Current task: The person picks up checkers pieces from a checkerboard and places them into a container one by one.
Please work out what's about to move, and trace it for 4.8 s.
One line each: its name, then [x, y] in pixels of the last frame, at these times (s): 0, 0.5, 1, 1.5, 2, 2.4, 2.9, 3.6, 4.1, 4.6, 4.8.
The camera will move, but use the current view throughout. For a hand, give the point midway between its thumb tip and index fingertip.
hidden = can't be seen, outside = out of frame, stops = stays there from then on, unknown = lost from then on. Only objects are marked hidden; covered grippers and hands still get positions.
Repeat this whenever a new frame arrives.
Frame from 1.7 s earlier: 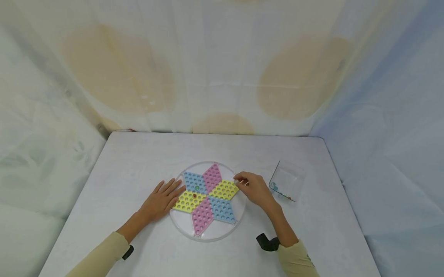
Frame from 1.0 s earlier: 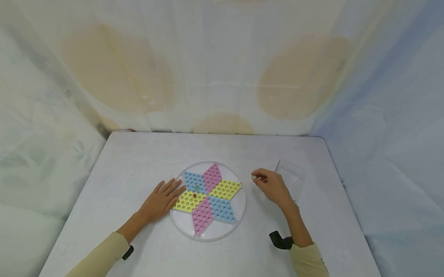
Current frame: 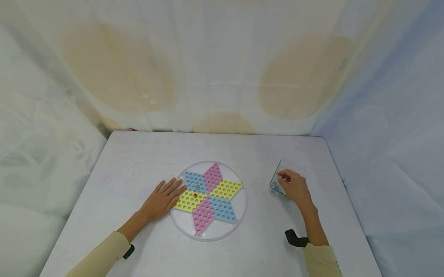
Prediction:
right hand: [282, 177] [283, 180] [282, 182] [282, 183] [281, 184] [281, 184] [281, 177] [264, 172] [248, 173] [234, 176] unknown

